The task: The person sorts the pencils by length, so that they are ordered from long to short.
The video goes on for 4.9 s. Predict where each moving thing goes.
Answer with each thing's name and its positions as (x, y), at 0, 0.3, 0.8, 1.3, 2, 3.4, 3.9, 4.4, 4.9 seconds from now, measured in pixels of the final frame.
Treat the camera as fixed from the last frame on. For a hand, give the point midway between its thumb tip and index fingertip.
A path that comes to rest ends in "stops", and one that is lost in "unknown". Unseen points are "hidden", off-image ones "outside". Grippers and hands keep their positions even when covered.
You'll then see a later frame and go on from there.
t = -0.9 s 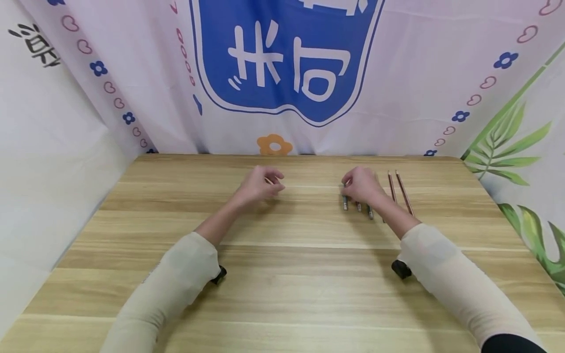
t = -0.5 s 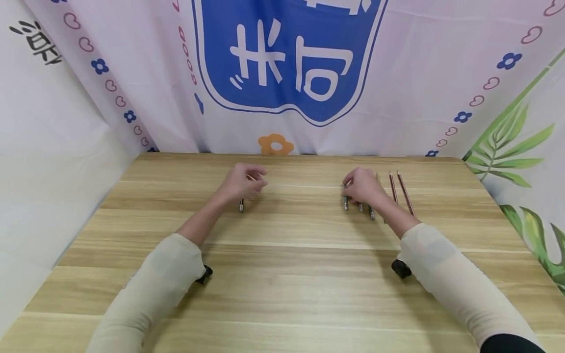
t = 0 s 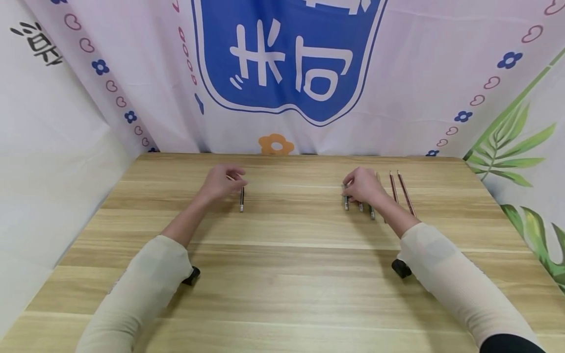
short black pencil: (242, 197) (242, 197) (243, 197) (244, 198) (246, 198) (276, 195) (290, 194) (300, 193) (311, 193)
left hand: (237, 178) (233, 182) (237, 189) (239, 190) (242, 190) (272, 186) (287, 187) (297, 186) (307, 186)

